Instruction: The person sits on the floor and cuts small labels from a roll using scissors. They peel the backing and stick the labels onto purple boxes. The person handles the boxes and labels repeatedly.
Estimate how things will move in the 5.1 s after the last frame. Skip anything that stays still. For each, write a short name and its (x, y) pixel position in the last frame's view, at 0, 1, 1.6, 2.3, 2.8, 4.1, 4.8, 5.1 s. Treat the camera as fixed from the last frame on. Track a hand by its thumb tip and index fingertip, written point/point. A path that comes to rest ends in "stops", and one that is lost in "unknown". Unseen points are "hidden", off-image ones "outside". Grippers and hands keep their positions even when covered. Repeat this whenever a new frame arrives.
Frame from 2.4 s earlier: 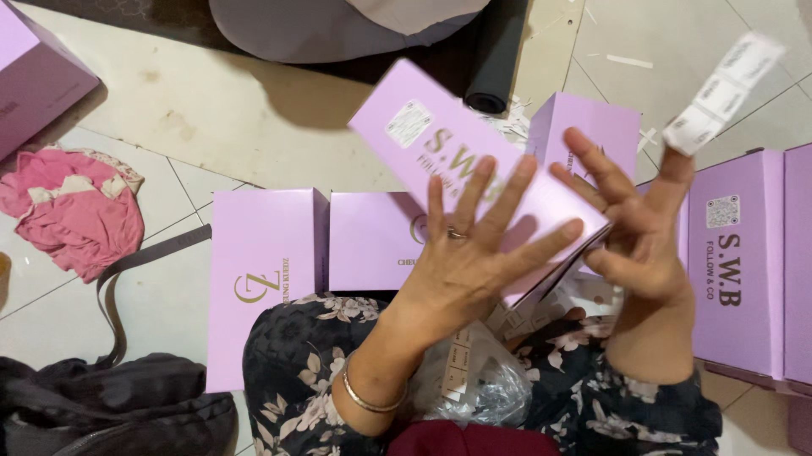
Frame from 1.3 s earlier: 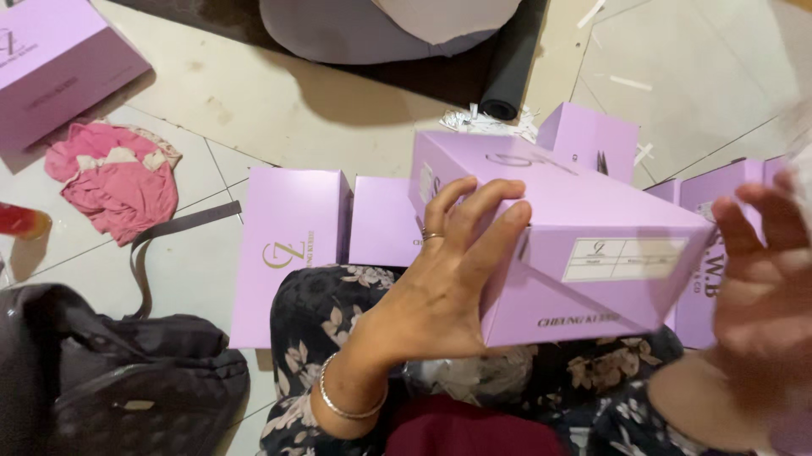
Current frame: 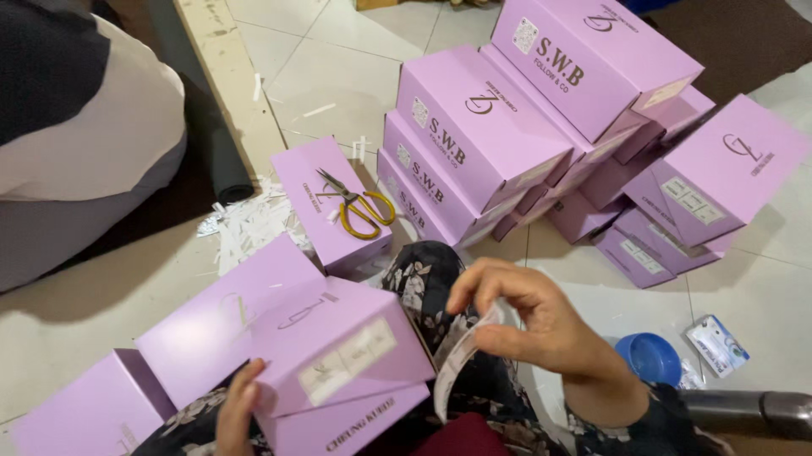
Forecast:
purple shoe box: (340, 361) (347, 352) (337, 350) (328, 345) stops
white printed label: (467, 352) (440, 337) (401, 284) (425, 322) (353, 328) stops
left hand: (261, 397)/(256, 365) (345, 439)/(350, 392) (367, 415)/(320, 357) (375, 404)/(291, 341) (380, 398)/(298, 354) (380, 398)/(321, 352) (381, 401)/(332, 351) (383, 398)/(335, 348)
right hand: (478, 338)/(493, 321) (448, 328)/(453, 326) (414, 337)/(422, 275) (408, 313)/(408, 291) (367, 330)/(381, 315) (360, 323)/(378, 308) stops

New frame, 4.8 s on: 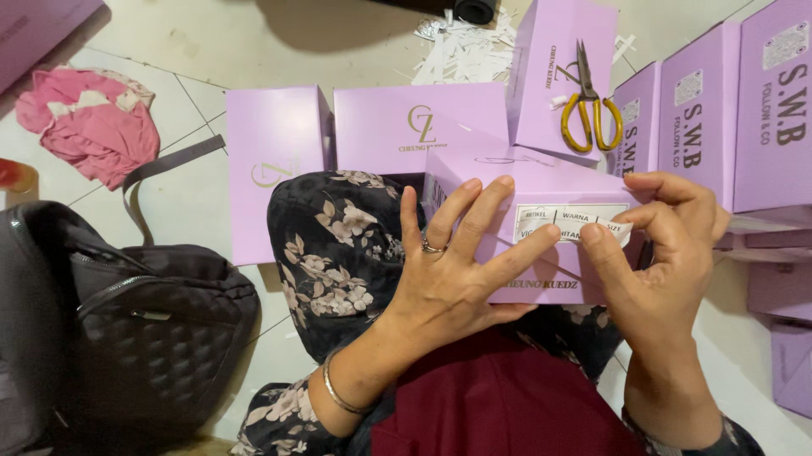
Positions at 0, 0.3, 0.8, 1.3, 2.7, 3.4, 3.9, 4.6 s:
left hand: (534, 304)/(550, 234) (536, 303)/(553, 234) (534, 300)/(551, 236) (534, 302)/(551, 236) (532, 304)/(544, 234) (516, 304)/(538, 224) (520, 303)/(537, 230) (533, 323)/(527, 243)
right hand: (584, 228)/(615, 227) (583, 229)/(615, 227) (579, 228)/(610, 235) (577, 227)/(609, 234) (575, 228)/(624, 232) (579, 222)/(630, 236) (592, 220)/(618, 170) (595, 221)/(626, 168)

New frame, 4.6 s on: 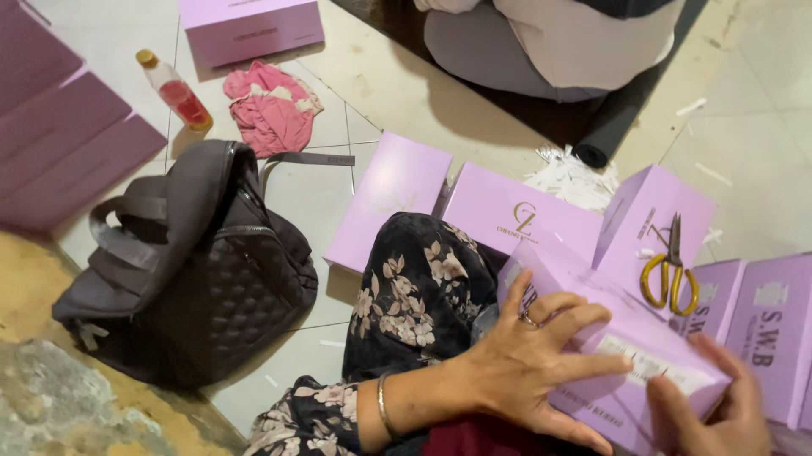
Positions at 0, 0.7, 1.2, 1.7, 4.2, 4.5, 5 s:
purple shoe box: (615, 348) (573, 330) (562, 327) (557, 326) hidden hidden hidden
white printed label: (650, 367) (593, 406) hidden hidden hidden hidden hidden
left hand: (595, 442)/(617, 365) (557, 398)/(545, 288) (532, 412)/(540, 329) (516, 418)/(532, 335) (356, 413)/(388, 325) (357, 409)/(390, 322) (362, 399)/(393, 320)
right hand: (662, 381)/(704, 346) (653, 358)/(617, 345) (618, 358)/(592, 352) (597, 370)/(589, 356) (669, 347)/(701, 328) (622, 320)/(633, 327) (620, 314)/(635, 322)

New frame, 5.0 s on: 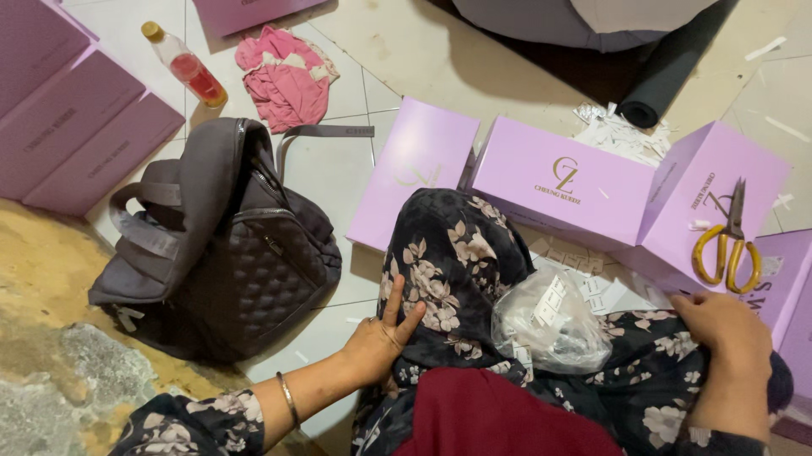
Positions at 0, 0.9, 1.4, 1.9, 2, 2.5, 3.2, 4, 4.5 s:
clear plastic bag: (551, 323) (551, 323) (551, 323) (551, 323) (551, 323) (551, 323) (551, 323) (570, 190) (570, 236)
left hand: (392, 376)/(421, 300) (392, 367)/(423, 296) (393, 376)/(425, 296) (405, 155)/(392, 118) (414, 114)/(363, 66) (417, 142)/(376, 112) (526, 133)/(536, 118) (555, 165)/(560, 157) (563, 197)/(573, 194)
right hand: (667, 294)/(684, 301) (658, 296)/(673, 299) (657, 296)/(676, 298) (653, 290)/(670, 293) (652, 288)/(668, 290) (646, 285)/(668, 285) (655, 286)/(669, 288) (661, 291)/(670, 293) (662, 295)/(672, 300)

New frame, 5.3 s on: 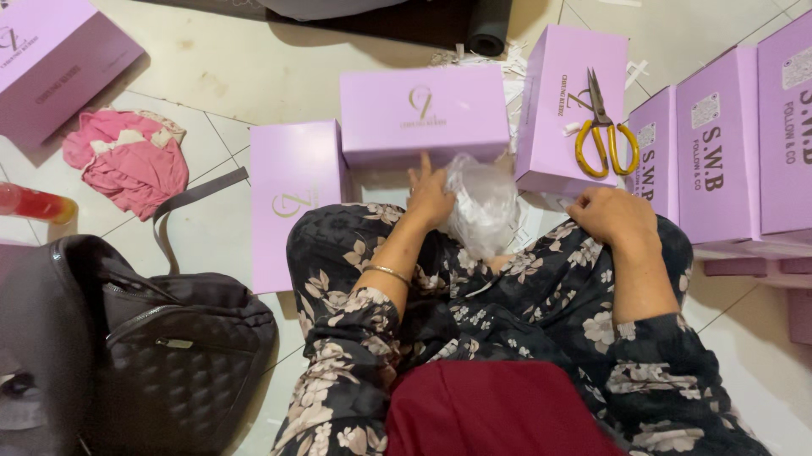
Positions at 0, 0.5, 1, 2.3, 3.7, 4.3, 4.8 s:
clear plastic bag: (482, 205) (486, 209) (478, 211) (478, 211) (478, 211) (482, 200) (466, 172)
white printed label: hidden hidden hidden (491, 183) (494, 88) (500, 85) (505, 82)
left hand: (464, 190)/(451, 163) (459, 232)/(452, 224) (454, 156)/(454, 153) (476, 105)/(475, 102) (464, 80)/(464, 82) (451, 179)/(451, 176) (479, 83)/(474, 113)
right hand: (560, 205)/(575, 206) (566, 208)/(579, 207) (505, 200)/(512, 194) (489, 161)/(488, 163) (527, 87)/(526, 87) (499, 148)/(499, 145) (517, 81)/(519, 72)

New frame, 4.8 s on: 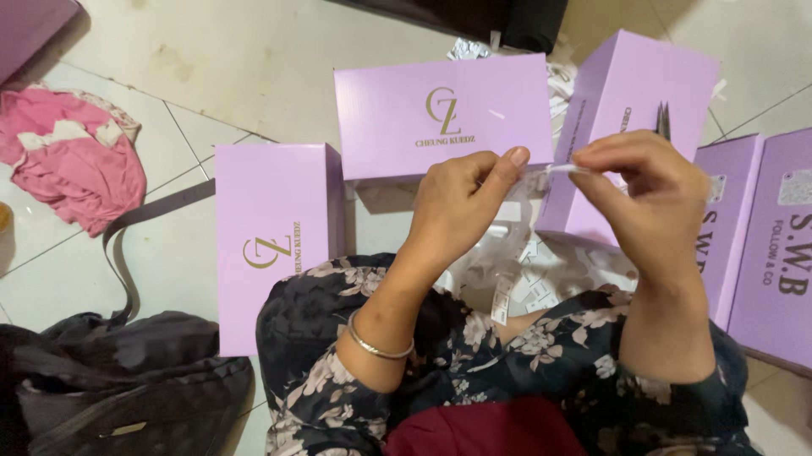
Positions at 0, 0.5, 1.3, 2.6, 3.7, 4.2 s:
white printed label: (556, 168) (573, 184) (545, 189) (501, 126) (478, 104) (476, 102)
yellow-handled scissors: (664, 124) (664, 124) (664, 124) (658, 183) (559, 197) (535, 210)
left hand: (519, 164)/(506, 190) (527, 175)/(532, 165) (534, 197)/(542, 178) (497, 162)/(497, 95) (488, 137)/(472, 75) (487, 134)/(460, 68)
right hand: (574, 173)/(580, 163) (654, 209)/(649, 166) (598, 193)/(600, 183) (637, 222)/(666, 191) (576, 221)/(527, 162) (557, 246)/(504, 181)

